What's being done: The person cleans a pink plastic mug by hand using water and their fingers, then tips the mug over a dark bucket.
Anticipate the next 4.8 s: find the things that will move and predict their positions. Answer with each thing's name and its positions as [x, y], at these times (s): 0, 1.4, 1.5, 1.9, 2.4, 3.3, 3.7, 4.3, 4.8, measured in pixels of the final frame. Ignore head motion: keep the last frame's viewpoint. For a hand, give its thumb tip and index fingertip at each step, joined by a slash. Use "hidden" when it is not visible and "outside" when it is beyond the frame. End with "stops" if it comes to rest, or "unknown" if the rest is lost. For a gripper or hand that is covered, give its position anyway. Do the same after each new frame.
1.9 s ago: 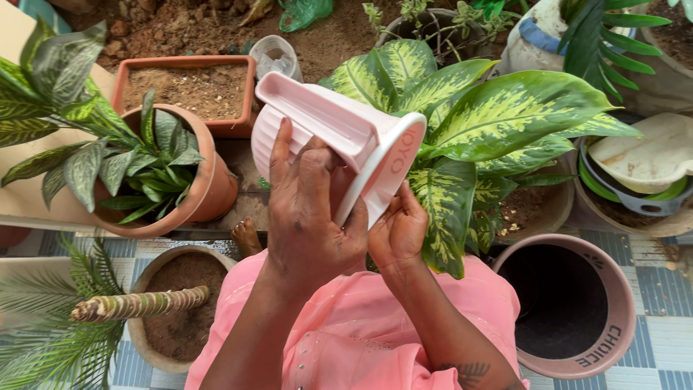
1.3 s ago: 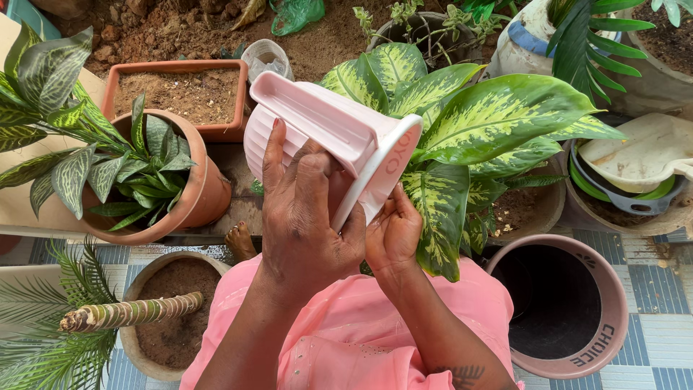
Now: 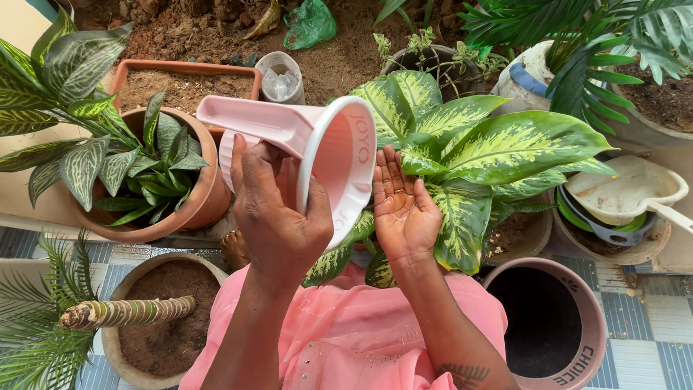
pink plastic mug: [303, 168] [337, 166] [339, 168] [335, 169] [317, 174] [316, 179] [320, 184] [328, 177] [328, 176]
left hand: [310, 176]/[289, 146] [335, 169]/[320, 144] [337, 169]/[322, 143] [338, 172]/[320, 145] [325, 177]/[304, 148] [325, 182]/[305, 155] [329, 187]/[311, 161] [335, 182]/[316, 154] [335, 179]/[315, 152]
right hand: [421, 176]/[398, 154] [478, 147]/[458, 114] [475, 149]/[455, 117] [465, 148]/[444, 117] [434, 151]/[413, 124] [436, 148]/[415, 118] [437, 152]/[418, 124] [455, 157]/[436, 128] [456, 158]/[436, 130]

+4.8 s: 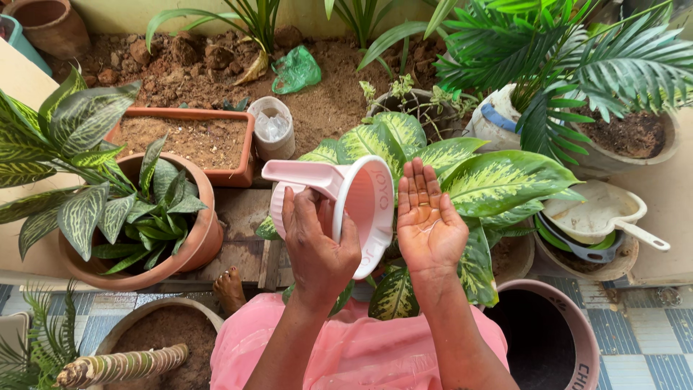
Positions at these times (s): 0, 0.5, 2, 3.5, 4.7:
pink plastic mug: [337, 212] [325, 216] [305, 219] [294, 216] [310, 219]
left hand: [343, 215]/[325, 191] [333, 216]/[313, 198] [316, 214]/[292, 196] [305, 212]/[282, 196] [321, 215]/[301, 199]
right hand: [446, 191]/[427, 167] [435, 195]/[417, 172] [408, 191]/[386, 169] [392, 178]/[370, 158] [444, 167]/[422, 142]

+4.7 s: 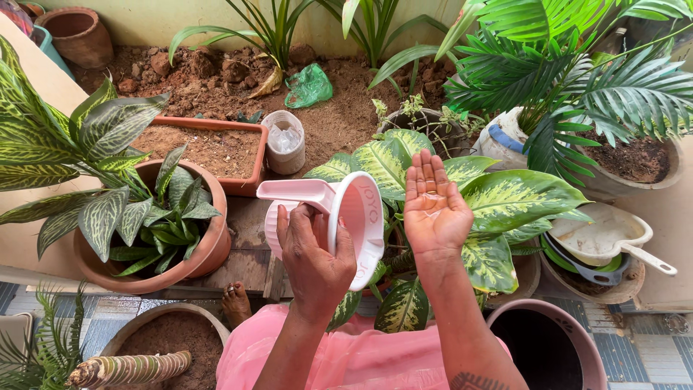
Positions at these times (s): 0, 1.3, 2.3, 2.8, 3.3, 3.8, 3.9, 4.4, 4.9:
pink plastic mug: [329, 227] [313, 227] [323, 224] [326, 224] [327, 227] [318, 226] [316, 226] [311, 227] [310, 226]
left hand: [339, 223]/[320, 208] [324, 221]/[301, 205] [331, 219]/[309, 202] [337, 220]/[314, 203] [335, 224]/[313, 205] [327, 222]/[305, 204] [325, 222]/[302, 205] [321, 222]/[297, 206] [318, 222]/[297, 209]
right hand: [455, 180]/[435, 155] [408, 188]/[385, 169] [428, 193]/[406, 172] [454, 198]/[435, 176] [465, 204]/[446, 179] [435, 202]/[415, 181] [430, 202]/[408, 181] [413, 203]/[390, 183] [409, 204]/[386, 186]

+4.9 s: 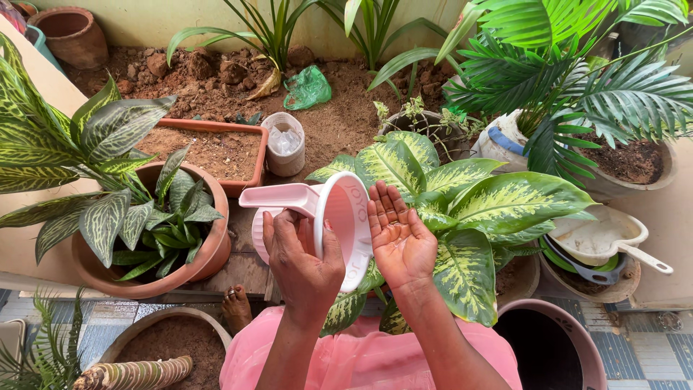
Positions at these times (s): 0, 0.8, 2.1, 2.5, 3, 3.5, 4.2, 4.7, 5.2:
pink plastic mug: [317, 229] [319, 230] [327, 233] [337, 232] [340, 233] [337, 236] [327, 242] [323, 244] [311, 244]
left hand: [325, 225]/[305, 211] [326, 227]/[304, 213] [335, 229]/[317, 214] [344, 231]/[324, 214] [347, 232]/[327, 214] [346, 235]/[324, 218] [337, 239]/[315, 223] [332, 240]/[308, 226] [316, 242]/[295, 227]
right hand: [413, 207]/[390, 188] [414, 197]/[391, 178] [459, 200]/[441, 178] [468, 205]/[450, 183] [468, 212]/[451, 189] [447, 217]/[424, 195] [426, 222]/[403, 202] [422, 225]/[400, 206] [415, 227]/[392, 210]

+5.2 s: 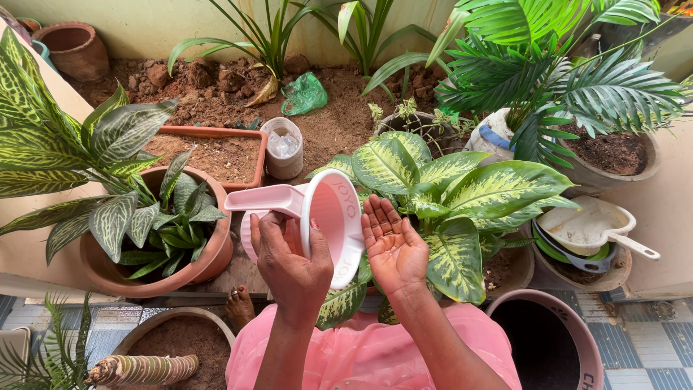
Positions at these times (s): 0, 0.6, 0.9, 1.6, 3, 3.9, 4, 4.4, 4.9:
pink plastic mug: [306, 227] [310, 227] [319, 229] [341, 235] [331, 233] [353, 222] [356, 222] [354, 221] [360, 221]
left hand: [311, 225]/[291, 211] [315, 225]/[295, 212] [323, 227]/[304, 213] [351, 233]/[331, 216] [340, 231]/[321, 215] [373, 231]/[352, 204] [376, 233]/[356, 203] [376, 228]/[356, 196] [388, 231]/[365, 194]
right hand: [407, 217]/[385, 201] [408, 219]/[386, 204] [415, 219]/[393, 203] [430, 222]/[409, 202] [424, 222]/[403, 204] [412, 224]/[393, 211] [410, 225]/[393, 214] [406, 230]/[388, 219] [403, 231]/[385, 218]

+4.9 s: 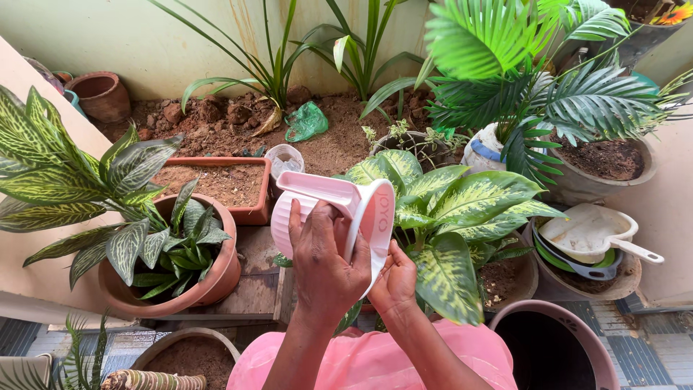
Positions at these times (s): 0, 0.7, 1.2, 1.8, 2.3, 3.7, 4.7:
pink plastic mug: [334, 226] [331, 223] [336, 222] [340, 221] [336, 218] [313, 221] [317, 228]
left hand: [360, 235]/[336, 201] [366, 238]/[347, 205] [378, 239]/[358, 214] [383, 247]/[368, 226] [379, 244]/[361, 223] [348, 244]/[334, 224] [350, 248]/[337, 228]
right hand: [393, 240]/[376, 229] [390, 243]/[374, 232] [388, 242]/[368, 228] [391, 244]/[374, 232] [392, 244]/[374, 234] [380, 235]/[351, 231] [392, 238]/[371, 232]

